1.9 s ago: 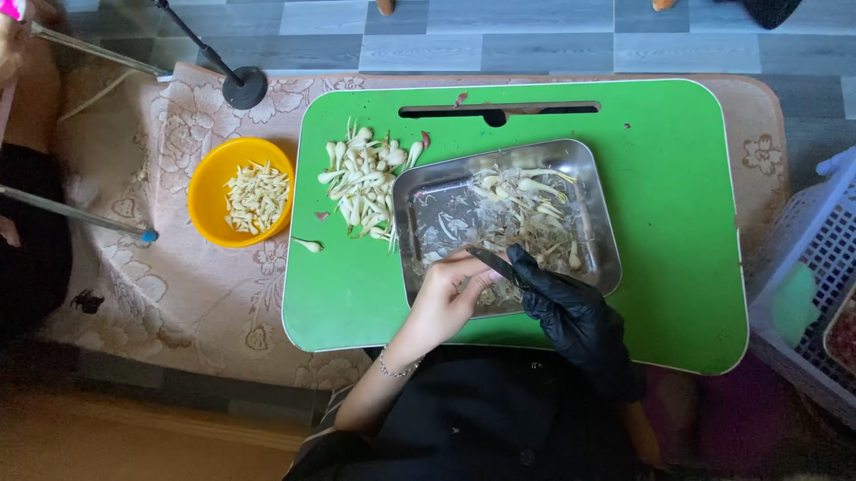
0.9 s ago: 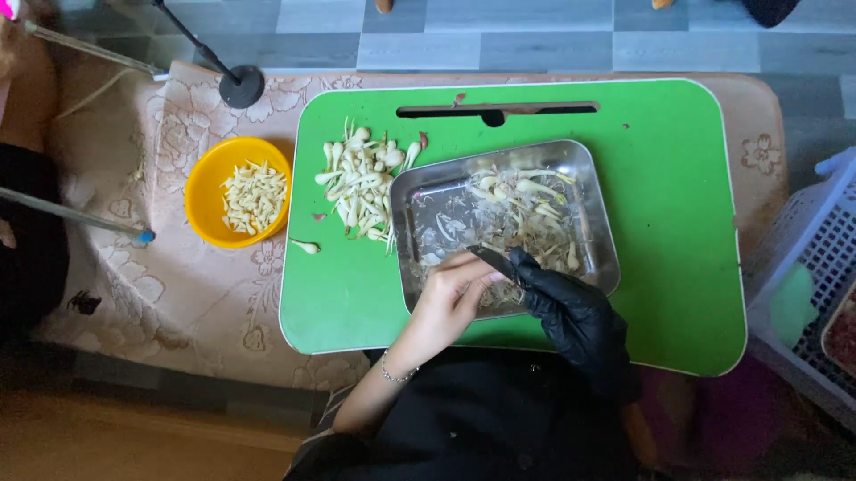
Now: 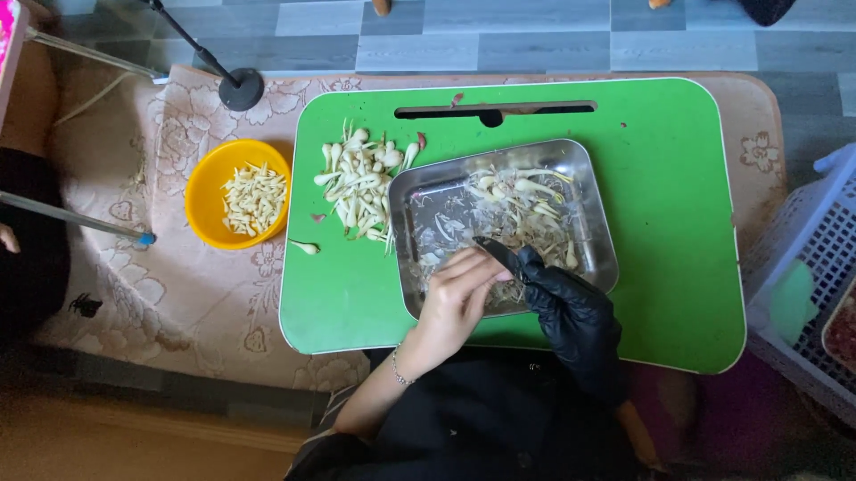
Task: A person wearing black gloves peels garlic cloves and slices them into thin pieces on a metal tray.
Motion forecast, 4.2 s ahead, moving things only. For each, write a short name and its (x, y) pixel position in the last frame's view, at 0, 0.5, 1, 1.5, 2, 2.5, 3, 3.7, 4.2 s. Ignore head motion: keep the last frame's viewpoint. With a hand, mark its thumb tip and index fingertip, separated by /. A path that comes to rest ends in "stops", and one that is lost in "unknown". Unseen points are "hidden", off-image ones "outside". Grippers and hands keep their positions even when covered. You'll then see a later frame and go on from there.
knife with yellow handle: (508, 261) (510, 284) (503, 280) (503, 282) (505, 286) (515, 276) (531, 274) (516, 291) (516, 286)
left hand: (504, 268)/(514, 273) (491, 262)/(496, 252) (490, 256)/(492, 268) (492, 265)/(490, 287) (493, 282)/(494, 281) (487, 276)/(489, 280) (499, 279)/(500, 276) (506, 276)/(501, 264) (507, 287)/(512, 289)
right hand: (515, 289)/(518, 270) (528, 305)/(534, 255) (517, 304)/(514, 263) (513, 302)/(516, 271) (516, 323)/(513, 263) (524, 312)/(515, 264) (532, 299)/(535, 268) (524, 324)/(527, 269) (526, 316)/(532, 281)

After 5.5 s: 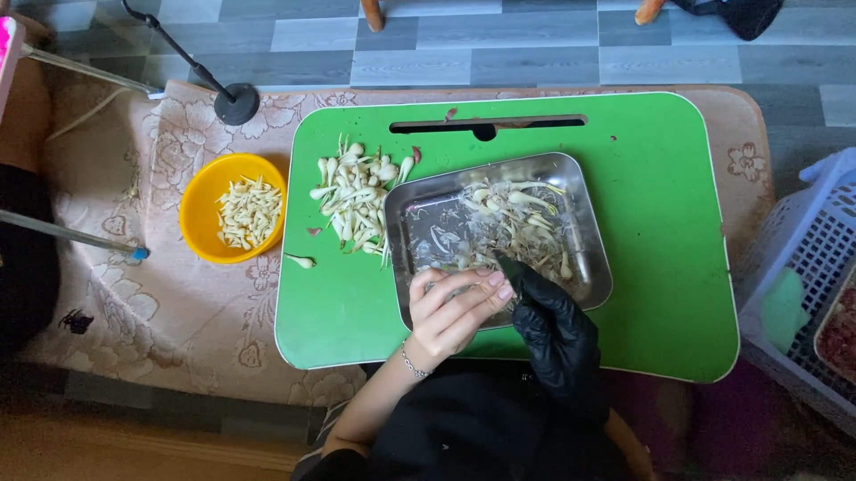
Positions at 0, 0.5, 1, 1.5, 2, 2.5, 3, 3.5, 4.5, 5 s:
left hand: (504, 286)/(508, 285) (493, 283)/(501, 280) (494, 284)/(500, 279) (493, 283)/(499, 275) (493, 281)/(497, 275) (505, 278)/(499, 263) (501, 277)/(499, 269) (514, 290)/(502, 244) (504, 286)/(510, 264) (505, 288)/(510, 274)
right hand: (527, 317)/(525, 281) (519, 320)/(517, 270) (520, 322)/(516, 272) (516, 322)/(511, 264) (515, 319)/(509, 267) (524, 311)/(518, 259) (528, 307)/(519, 261) (528, 304)/(519, 256) (520, 317)/(518, 259) (520, 317)/(517, 279)

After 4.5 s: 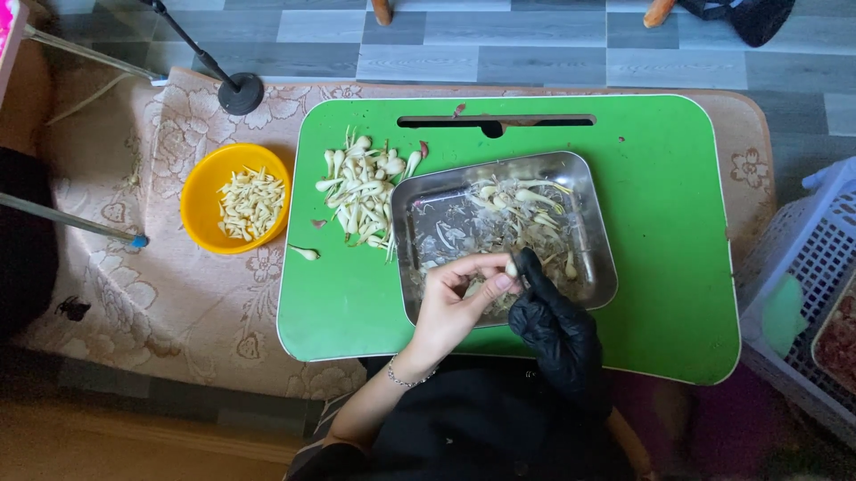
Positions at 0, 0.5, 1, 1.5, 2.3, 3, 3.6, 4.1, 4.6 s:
small white garlic bulb: (512, 270) (511, 268) (514, 269) (511, 268) (484, 253) (478, 264) (476, 257) (477, 255) (490, 267)
left hand: (509, 284)/(516, 262) (510, 286)/(515, 272) (510, 281)/(518, 264) (508, 276)/(521, 265) (491, 256)/(491, 241) (484, 273)/(471, 254) (481, 266)/(472, 251) (485, 264)/(467, 253) (497, 273)/(479, 262)
right hand: (525, 315)/(524, 256) (525, 315)/(522, 277) (540, 300)/(515, 268) (524, 317)/(522, 267) (522, 309)/(518, 266) (530, 304)/(515, 255) (535, 297)/(516, 254) (533, 291)/(523, 308) (544, 285)/(522, 267)

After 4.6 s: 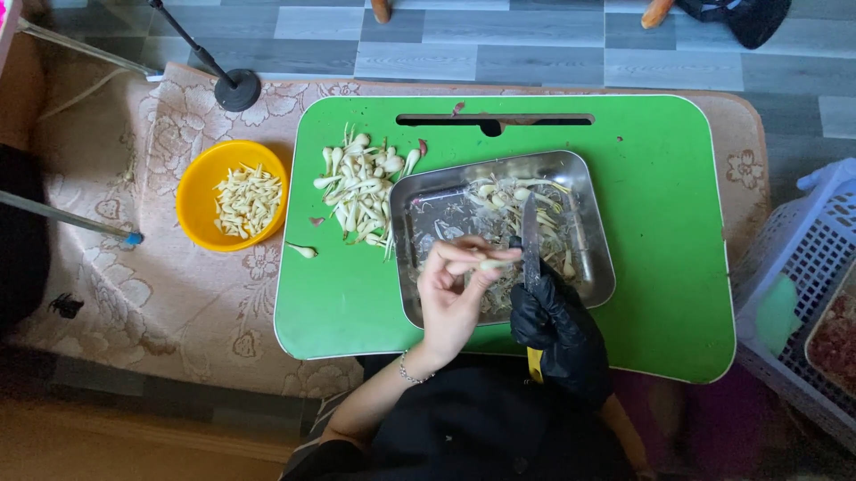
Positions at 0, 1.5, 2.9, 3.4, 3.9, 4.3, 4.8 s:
knife with yellow handle: (531, 266) (518, 257) (582, 247) (593, 248) (602, 242) (600, 237) (594, 242)
small white garlic bulb: (490, 265) (507, 251) hidden hidden hidden hidden hidden
garlic bulb with long stalk: hidden (528, 194) (528, 194) (528, 194) (542, 192) (550, 190) (539, 251)
left hand: (496, 271)/(478, 260) (504, 255)/(513, 236) (350, 220)/(357, 188) (390, 226)/(340, 182) (527, 184)/(532, 186) (532, 186)/(536, 184) (537, 271)/(540, 263)
right hand: (543, 283)/(521, 265) (524, 302)/(525, 244) (586, 266)/(584, 220) (595, 267)/(596, 226) (590, 262)/(588, 224) (597, 252)/(568, 246) (560, 259)/(557, 249)

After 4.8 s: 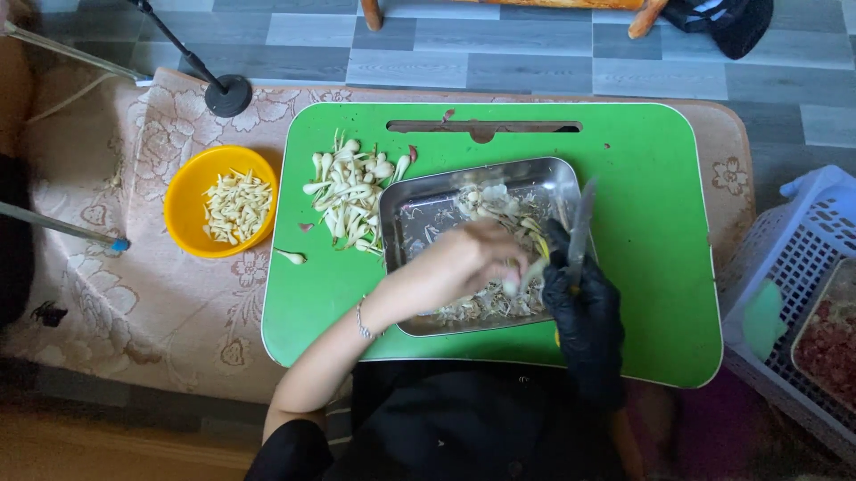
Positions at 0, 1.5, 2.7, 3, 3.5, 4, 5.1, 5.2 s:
knife with yellow handle: (576, 253) (597, 268) (553, 271) (554, 274) (546, 271) (541, 263) (525, 281) (511, 279)
garlic bulb with long stalk: (522, 261) (517, 269) (505, 272) (505, 274) (506, 275) (526, 296) (510, 280) (510, 284)
left hand: (520, 280)/(524, 273) (525, 282)/(531, 260) (510, 275)/(514, 262) (512, 285)/(515, 261) (513, 286)/(518, 264) (519, 308)/(535, 280) (511, 277)/(510, 244) (506, 280)/(504, 249)
right hand: (544, 269)/(541, 258) (558, 274)/(552, 242) (560, 290)/(546, 251) (557, 292)/(541, 252) (551, 290)/(532, 250) (556, 291)/(546, 265) (527, 298)/(528, 247) (524, 310)/(522, 255)

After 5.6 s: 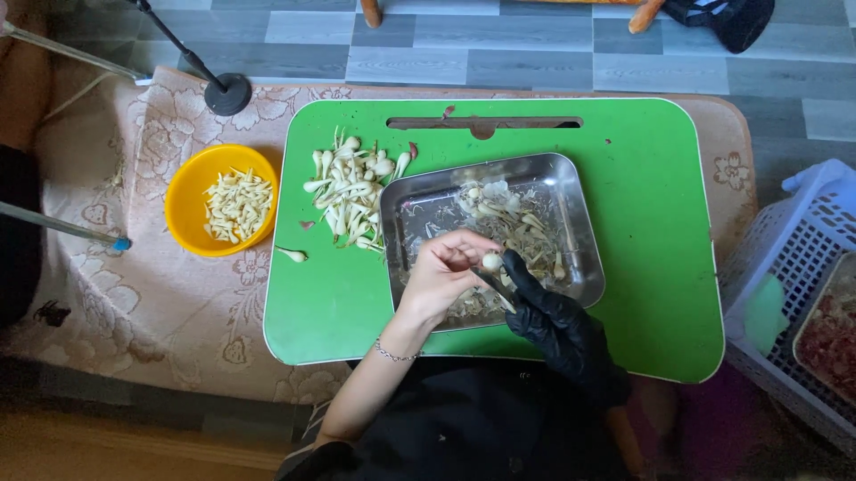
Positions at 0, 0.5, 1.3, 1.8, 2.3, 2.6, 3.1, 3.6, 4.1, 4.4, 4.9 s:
knife with yellow handle: (498, 287) (493, 291) (496, 291) (542, 284) (496, 290) (504, 284) (534, 286) (516, 268) (541, 280) (509, 287) (514, 287)
garlic bulb with long stalk: (494, 266) (493, 272) (496, 280) (494, 281) (498, 283) (496, 286) (493, 280) (502, 288) (498, 272) (497, 275) (504, 281)
left hand: (497, 280)/(494, 246) (500, 281)/(499, 258) (497, 289)/(502, 260) (493, 272)/(511, 253) (494, 281)/(495, 282) (497, 270)/(514, 253) (492, 261)/(511, 254) (509, 279)/(515, 260) (503, 289)/(492, 264) (504, 290)/(498, 268) (507, 290)/(506, 268)
right hand: (531, 300)/(515, 268) (507, 312)/(501, 283) (516, 321)/(510, 285) (549, 299)/(541, 251) (520, 318)/(514, 283) (516, 317)/(514, 287) (534, 305)/(530, 264) (524, 302)/(525, 267) (533, 314)/(530, 246) (524, 322)/(511, 269) (531, 328)/(521, 279)

